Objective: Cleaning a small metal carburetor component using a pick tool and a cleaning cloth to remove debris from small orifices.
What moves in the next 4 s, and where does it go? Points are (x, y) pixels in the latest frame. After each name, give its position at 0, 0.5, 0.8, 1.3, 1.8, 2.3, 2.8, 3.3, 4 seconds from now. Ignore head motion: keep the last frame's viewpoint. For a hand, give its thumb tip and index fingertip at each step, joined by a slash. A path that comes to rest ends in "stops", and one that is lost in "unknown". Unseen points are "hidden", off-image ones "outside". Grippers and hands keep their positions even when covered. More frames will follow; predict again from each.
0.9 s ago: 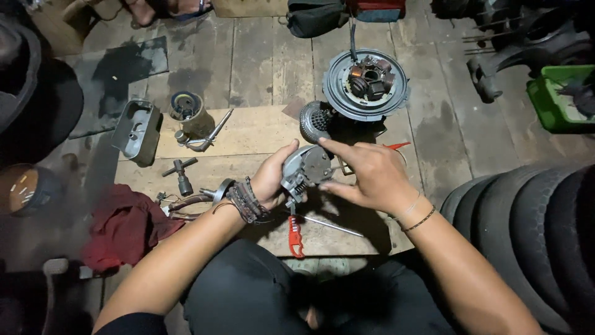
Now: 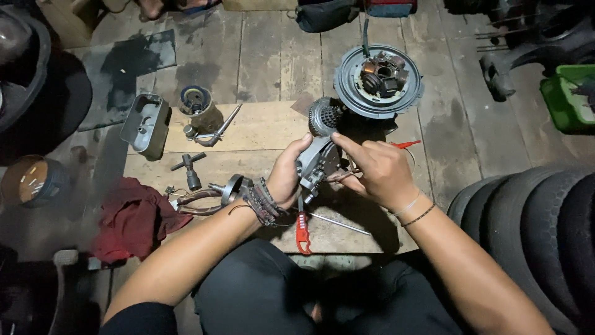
gray metal carburetor component: (317, 165) (315, 168) (317, 168) (321, 172) (325, 181) (322, 174) stops
thin metal pick tool: (348, 174) (350, 172) (379, 164) (357, 174) (375, 146) (368, 161) (371, 156) (412, 140) (379, 159)
left hand: (313, 130)/(331, 140) (310, 138)/(328, 133) (315, 142)/(325, 138) (322, 151)/(331, 152) (328, 156)/(334, 158) (323, 149)/(334, 146) (325, 156)/(338, 148) (318, 159)/(338, 143) (320, 166)/(338, 149)
right hand: (334, 176)/(336, 134) (331, 181)/(339, 134) (378, 163)/(350, 152) (343, 173)/(340, 179) (369, 137)/(369, 146) (356, 154)/(351, 163) (360, 151)/(353, 161) (410, 130)/(387, 144) (362, 160)/(356, 171)

